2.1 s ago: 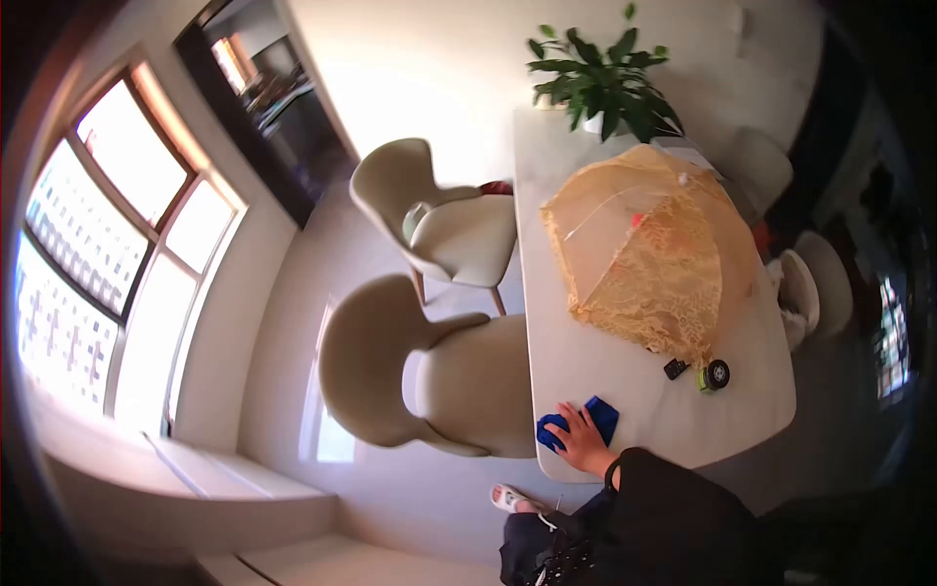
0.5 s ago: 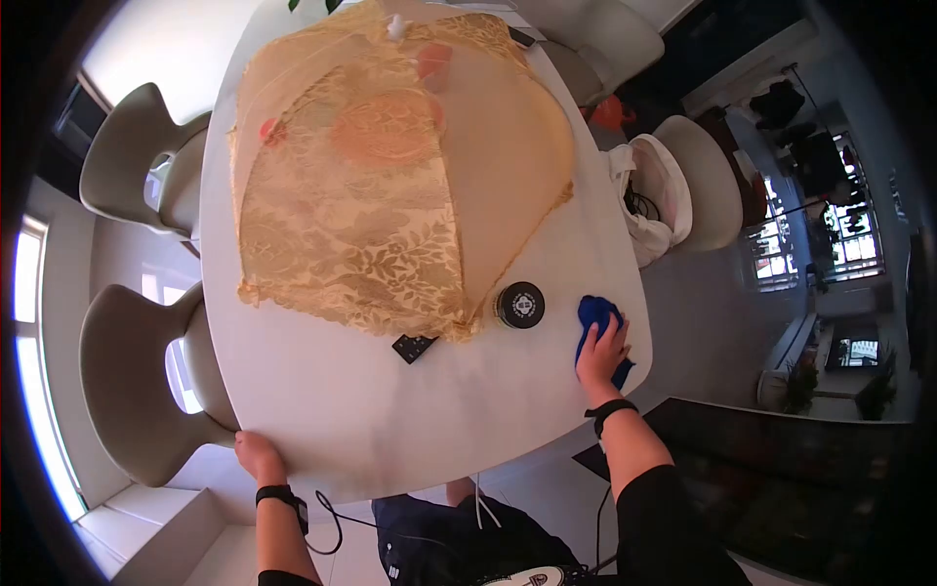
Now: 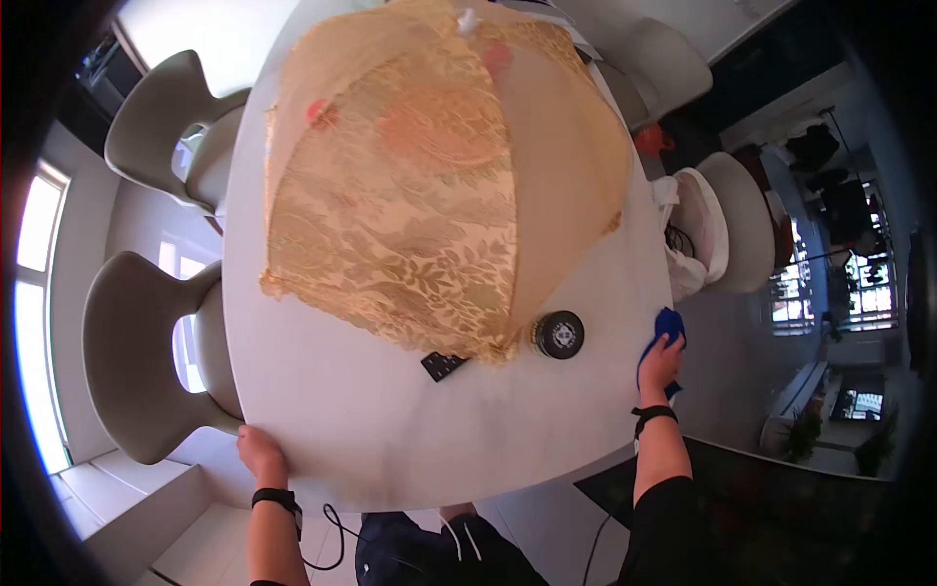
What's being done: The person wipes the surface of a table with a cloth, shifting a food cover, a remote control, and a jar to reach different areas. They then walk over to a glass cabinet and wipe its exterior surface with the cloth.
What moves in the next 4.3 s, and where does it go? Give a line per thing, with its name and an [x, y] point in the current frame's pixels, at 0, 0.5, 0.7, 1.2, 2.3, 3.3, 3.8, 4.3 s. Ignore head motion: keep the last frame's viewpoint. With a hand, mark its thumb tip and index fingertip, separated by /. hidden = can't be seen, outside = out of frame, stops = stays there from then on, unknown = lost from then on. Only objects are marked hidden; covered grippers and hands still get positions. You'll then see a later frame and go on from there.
blue cloth: [663, 349] [631, 393] [572, 428] [511, 447] [541, 418] [589, 364] [645, 307] [653, 374]
right hand: [667, 334]/[679, 334] [630, 387]/[651, 387] [566, 420]/[594, 419] [504, 439]/[534, 437] [529, 403]/[561, 395] [577, 350]/[601, 336] [637, 295]/[656, 288] [654, 366]/[672, 365]

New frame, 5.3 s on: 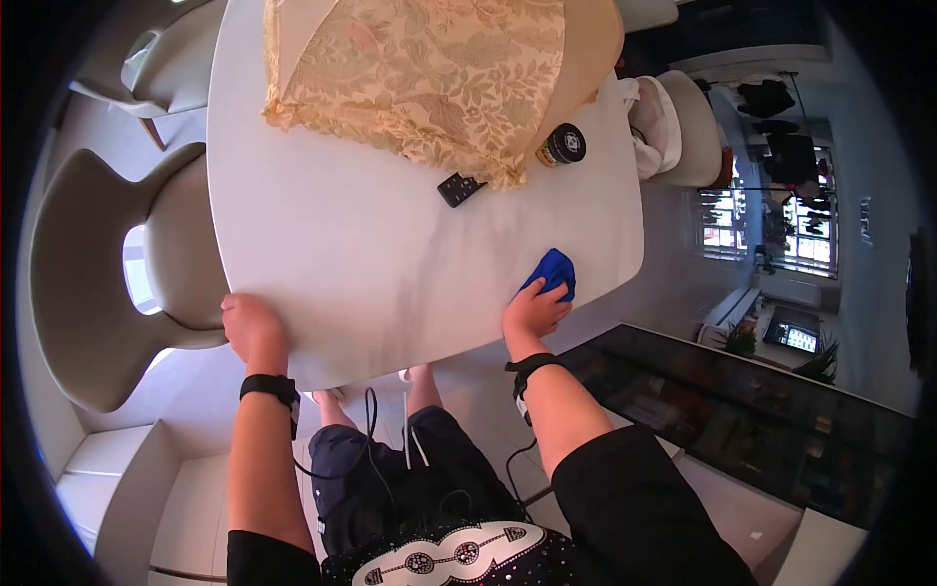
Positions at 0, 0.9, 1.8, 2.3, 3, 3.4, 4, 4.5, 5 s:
blue cloth: [549, 281] [561, 271] [585, 253] [611, 232] stops
left hand: [224, 299]/[244, 309] [227, 301]/[247, 311] [226, 301]/[242, 314] [224, 302]/[235, 324] [225, 305]/[231, 318] stops
right hand: [543, 281]/[564, 287] [560, 268]/[578, 273] [583, 244]/[603, 248] [610, 221]/[626, 227] stops

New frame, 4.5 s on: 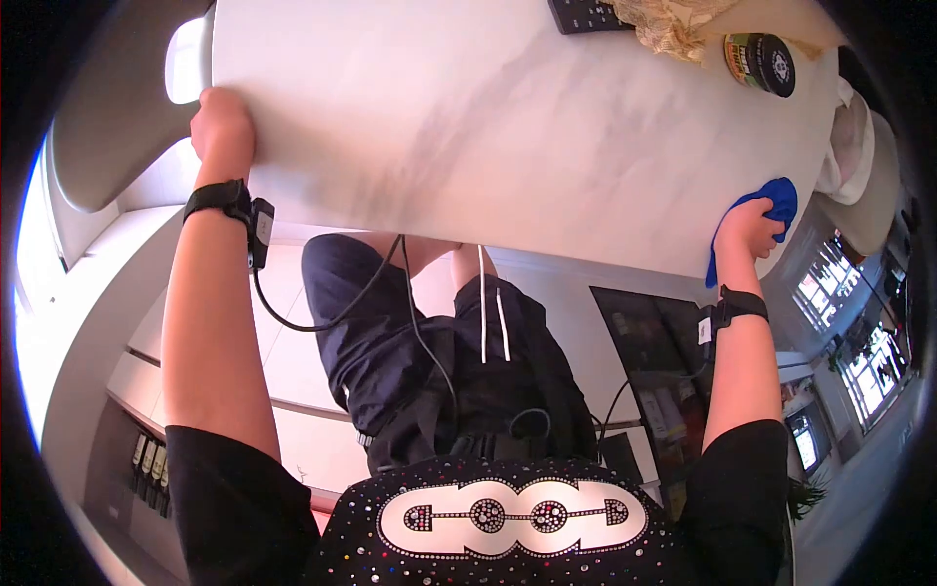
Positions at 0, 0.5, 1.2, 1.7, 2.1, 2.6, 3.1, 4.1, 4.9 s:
blue cloth: [760, 218] [759, 217] [761, 219] [621, 189] [488, 151] [528, 155] [566, 160] hidden [813, 120]
left hand: [208, 93]/[223, 111] [207, 98]/[220, 117] [221, 91]/[241, 110] [272, 93]/[275, 98] [288, 132]/[280, 132] [286, 124]/[281, 122] [281, 140]/[277, 135] [295, 132]/[271, 123] [236, 107]/[249, 120]
right hand: [769, 203]/[776, 228] [768, 203]/[776, 228] [765, 206]/[776, 224] [617, 165]/[655, 188] [465, 121]/[528, 124] unknown

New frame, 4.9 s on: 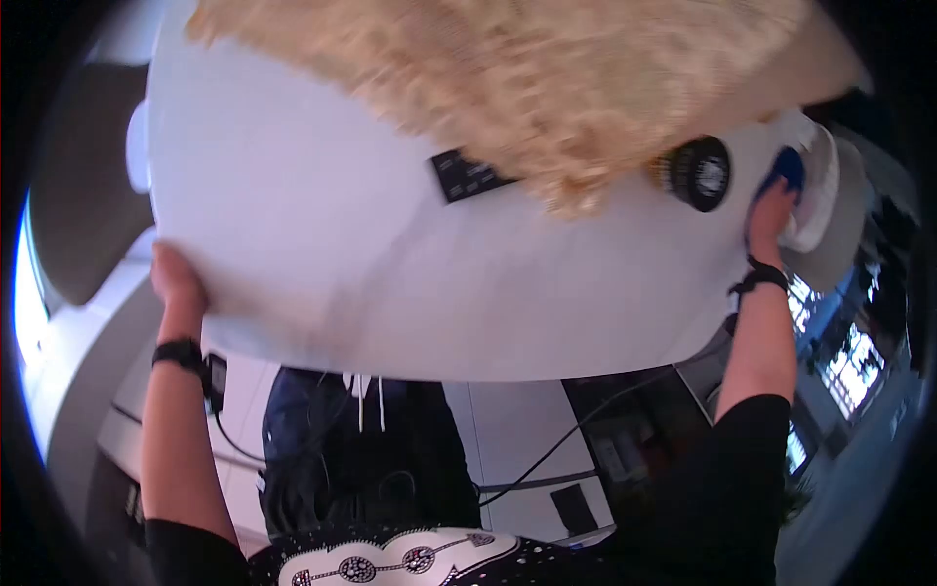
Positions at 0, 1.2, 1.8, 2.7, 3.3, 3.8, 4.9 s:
blue cloth: [779, 183] [536, 334] [556, 333] [699, 310] [719, 293] [725, 297] [424, 338]
left hand: [161, 239]/[177, 244] [165, 243]/[194, 246] [158, 248]/[190, 252] [145, 237]/[164, 243] [139, 232]/[151, 231] [140, 236]/[150, 244] [129, 248]/[162, 251]
right hand: [780, 174]/[787, 185] [521, 327]/[558, 344] [554, 315]/[593, 333] [711, 299]/[720, 313] [725, 286]/[735, 300] [733, 288]/[734, 299] [412, 337]/[459, 358]

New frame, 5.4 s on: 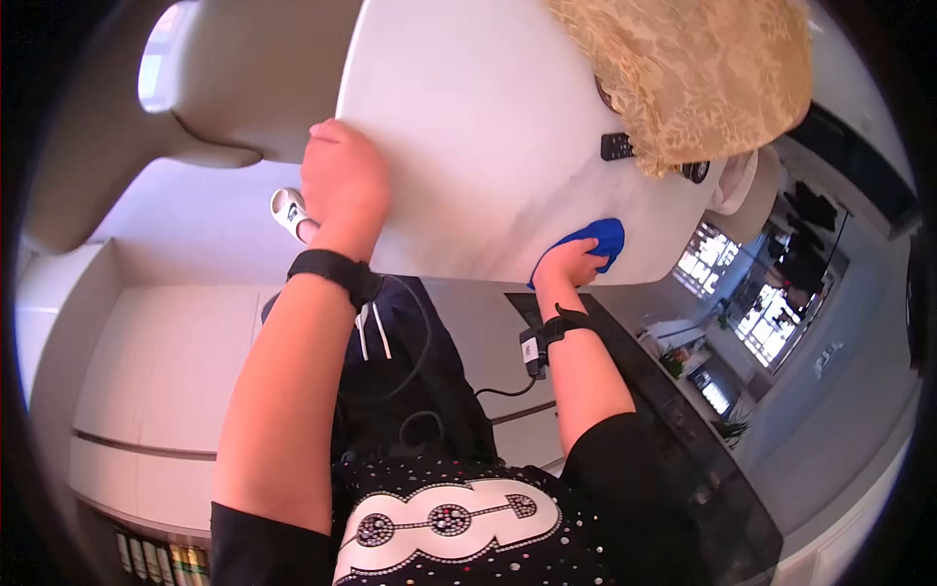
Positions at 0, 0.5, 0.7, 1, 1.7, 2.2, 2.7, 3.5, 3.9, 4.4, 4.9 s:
blue cloth: [589, 248] [613, 245] [621, 247] [642, 248] [669, 249] [680, 244] [669, 244] [573, 233] [577, 233] [596, 234] [642, 228]
left hand: [321, 126]/[338, 151] [314, 128]/[326, 155] [312, 127]/[319, 155] [298, 131]/[294, 155] [260, 139]/[257, 168] [239, 157]/[207, 170] [291, 117]/[272, 151] [319, 120]/[314, 139] [295, 126]/[309, 142] [299, 129]/[307, 147] [310, 122]/[306, 145]
right hand: [598, 244]/[603, 258] [622, 240]/[627, 257] [631, 240]/[635, 255] [652, 242]/[653, 255] [676, 241]/[680, 253] [690, 236]/[689, 244] [677, 232]/[679, 244] [567, 222]/[591, 249] [571, 219]/[597, 245] [596, 218]/[615, 245] [646, 210]/[656, 234]

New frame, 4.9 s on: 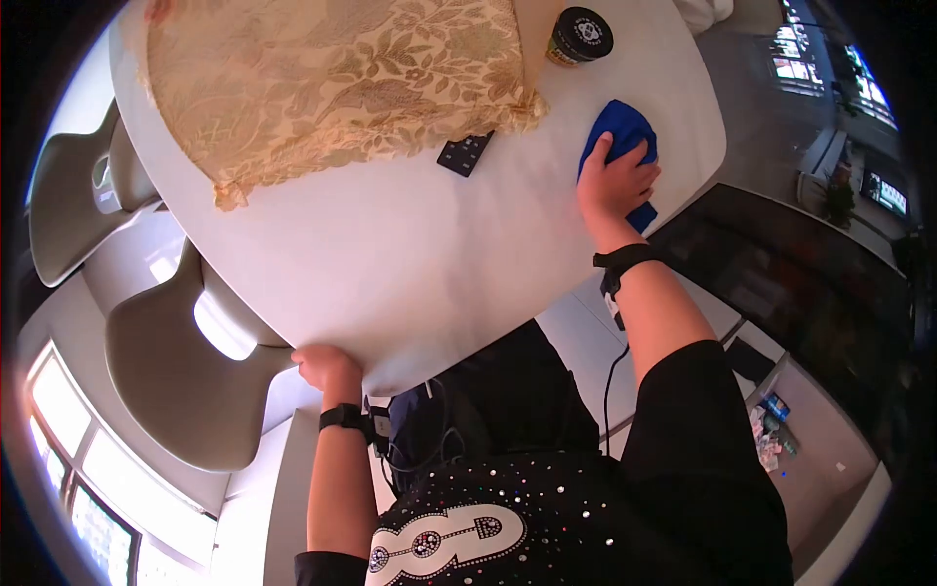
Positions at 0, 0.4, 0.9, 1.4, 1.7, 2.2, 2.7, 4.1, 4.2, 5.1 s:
blue cloth: [621, 155] [669, 96] [693, 56] [698, 49] [696, 101] [595, 243] [537, 284] [674, 69] [677, 63] [657, 101]
left hand: [298, 352]/[317, 349] [297, 351]/[315, 344] [291, 361]/[310, 355] [291, 360]/[308, 356] [300, 355]/[315, 347] [335, 353]/[333, 346] [342, 331]/[340, 328] [323, 366]/[311, 363] [325, 363]/[310, 354] [304, 331]/[323, 333]
right hand: [603, 136]/[646, 141] [658, 76]/[692, 93] [681, 37]/[711, 55] [691, 29]/[708, 40] [685, 82]/[708, 81] [582, 235]/[622, 233] [520, 280]/[567, 271] [659, 50]/[695, 62] [662, 43]/[697, 60] [637, 84]/[668, 95]

